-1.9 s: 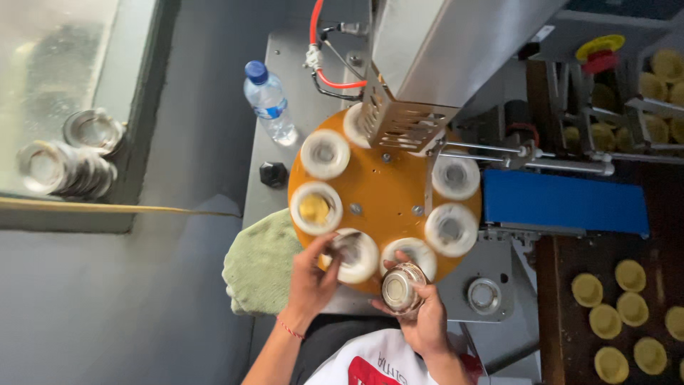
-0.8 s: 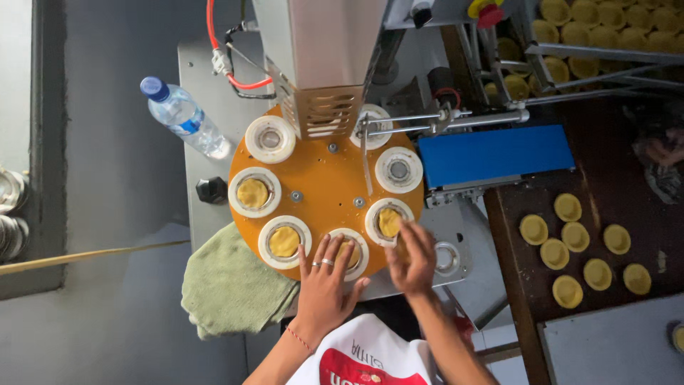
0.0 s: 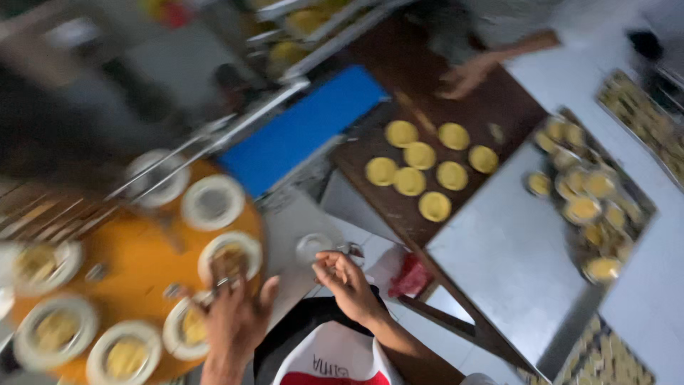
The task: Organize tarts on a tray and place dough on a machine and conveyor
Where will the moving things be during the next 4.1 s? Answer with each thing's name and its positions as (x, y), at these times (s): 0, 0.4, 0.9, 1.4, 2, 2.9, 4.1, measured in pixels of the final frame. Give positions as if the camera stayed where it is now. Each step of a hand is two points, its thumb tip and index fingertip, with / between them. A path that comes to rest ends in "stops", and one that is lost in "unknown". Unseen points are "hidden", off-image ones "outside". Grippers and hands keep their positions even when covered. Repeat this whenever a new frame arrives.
metal tart tin with dough: (539, 184) (539, 184) (531, 178) (573, 179) (522, 238) hidden hidden
stack of dough-filled tart tins: hidden hidden hidden hidden (486, 228) (488, 237) (282, 289)
left hand: (281, 287)/(247, 258) (450, 276)/(445, 246) (409, 260)/(397, 236) (404, 252)/(391, 222) (473, 260)/(475, 234) (470, 270)/(480, 237) (203, 325)/(185, 324)
right hand: (323, 274)/(321, 262) (461, 239)/(465, 233) (516, 180)/(536, 179) (552, 183)/(588, 176) (486, 265)/(502, 246) (497, 262)/(491, 232) (283, 288)/(268, 278)

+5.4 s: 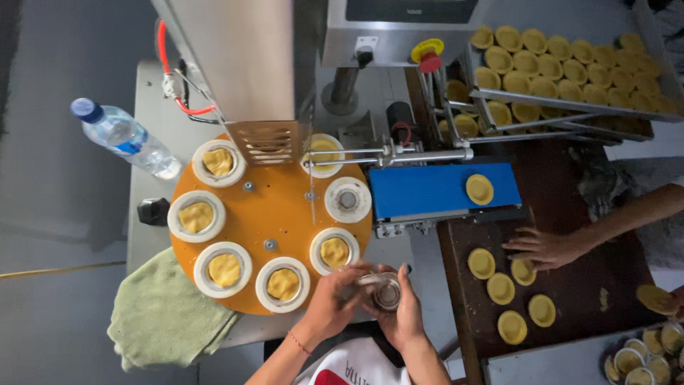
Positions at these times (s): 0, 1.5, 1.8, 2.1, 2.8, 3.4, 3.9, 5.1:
yellow pressed tart shell: (480, 189) (477, 195) (447, 235) (450, 299) outside (512, 365) (513, 340) (517, 325)
left hand: (369, 295)/(369, 282) (391, 226)/(360, 206) (420, 250)/(409, 229) (460, 308)/(439, 280) outside outside/(517, 348) (538, 317)/(532, 330) outside
right hand: (404, 275)/(383, 275) (458, 206)/(485, 185) (437, 262)/(469, 209) (451, 318)/(467, 257) outside/(506, 362) (570, 383)/(525, 335) (584, 339)/(549, 302) outside

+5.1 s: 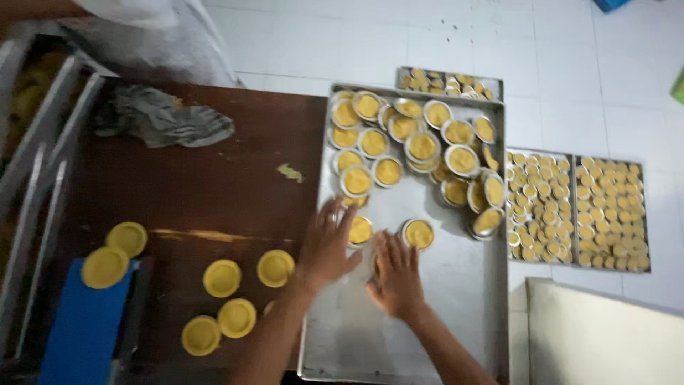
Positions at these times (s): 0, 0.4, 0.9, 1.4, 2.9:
metal tart tin with dough: (355, 197) (354, 188) (349, 240) (333, 304) hidden
metal tart tin with dough: (418, 234) (418, 234) (413, 243) (361, 302) hidden
stack of dough-filled tart tins: hidden (409, 311) (367, 282) (357, 300) outside
left hand: (360, 261)/(356, 215) (370, 215)/(370, 188) (363, 266)/(364, 240) (357, 325)/(346, 294) outside
right hand: (370, 293)/(380, 244) (403, 331)/(403, 294) (409, 276)/(401, 245) (366, 330)/(363, 290) outside

